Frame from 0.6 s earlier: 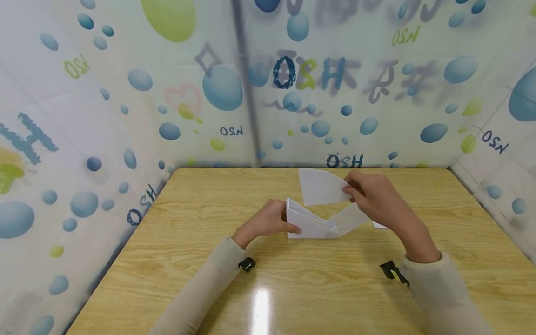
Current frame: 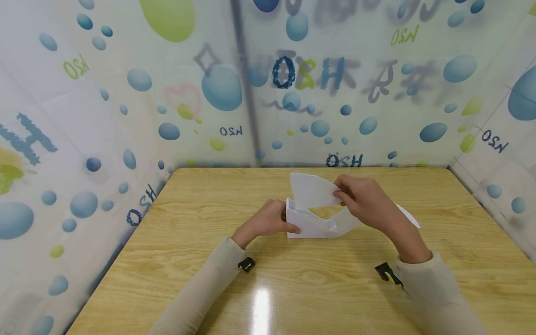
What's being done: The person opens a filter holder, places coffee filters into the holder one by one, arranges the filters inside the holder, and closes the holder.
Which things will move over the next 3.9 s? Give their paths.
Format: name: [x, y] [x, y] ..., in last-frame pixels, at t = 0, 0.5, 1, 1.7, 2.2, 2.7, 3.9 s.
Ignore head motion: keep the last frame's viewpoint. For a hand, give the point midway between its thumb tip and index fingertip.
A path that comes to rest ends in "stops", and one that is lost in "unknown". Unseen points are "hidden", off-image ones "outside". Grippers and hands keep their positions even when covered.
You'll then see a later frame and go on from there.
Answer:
white paper coffee filter: [312, 192] [308, 194] [306, 195] [305, 197] [306, 200] stops
right hand: [330, 195] [325, 197] [324, 198] [322, 202] [320, 205] [320, 207] [317, 211]

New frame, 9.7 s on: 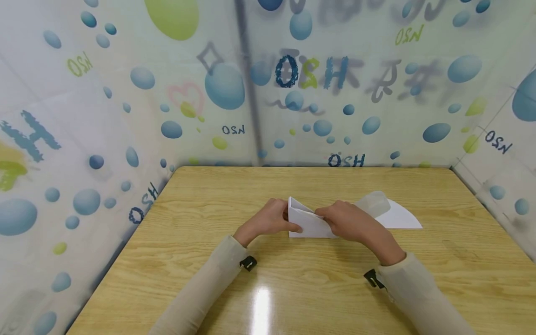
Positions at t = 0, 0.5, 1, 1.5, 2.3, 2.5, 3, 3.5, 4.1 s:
right hand: [316, 223] [317, 224] [320, 226] [318, 222] [336, 201] [342, 194] [359, 182] [369, 179] [383, 181]

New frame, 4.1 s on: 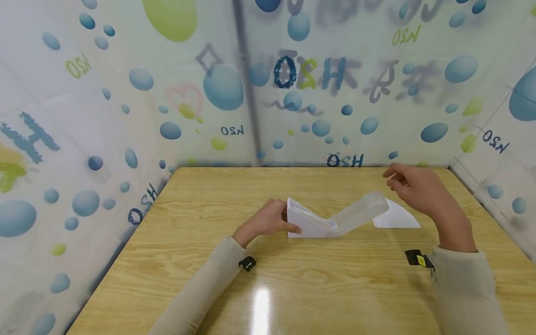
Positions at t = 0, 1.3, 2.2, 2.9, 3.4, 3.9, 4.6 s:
white paper coffee filter: [394, 216] [394, 216] [392, 216] hidden hidden [391, 208] [394, 193]
right hand: [381, 180] [394, 201] [397, 214] unknown

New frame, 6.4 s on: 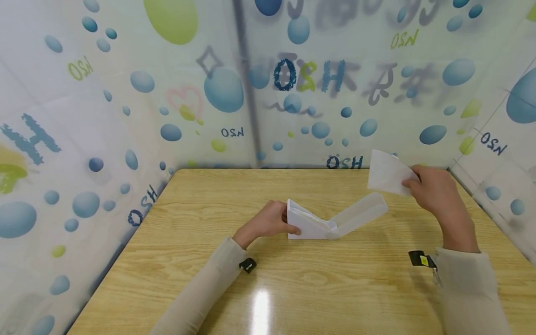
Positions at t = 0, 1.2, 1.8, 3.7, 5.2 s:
white paper coffee filter: [389, 174] [380, 170] [375, 170] [339, 182] [317, 193]
right hand: [403, 183] [395, 179] [390, 179] [353, 187] [332, 196]

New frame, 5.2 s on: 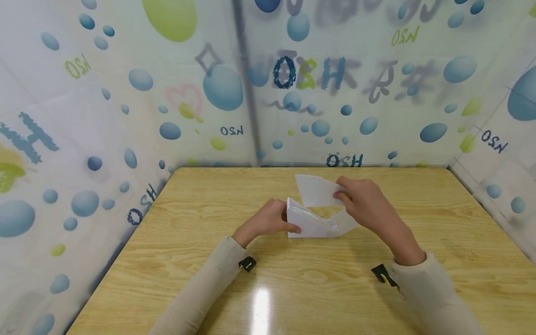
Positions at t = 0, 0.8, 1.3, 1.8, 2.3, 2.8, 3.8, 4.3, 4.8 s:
white paper coffee filter: [317, 192] [310, 194] [307, 196] [306, 197] [306, 197] [307, 199] [306, 202] stops
right hand: [332, 195] [325, 199] [322, 199] [319, 203] [320, 205] [320, 206] [317, 206] stops

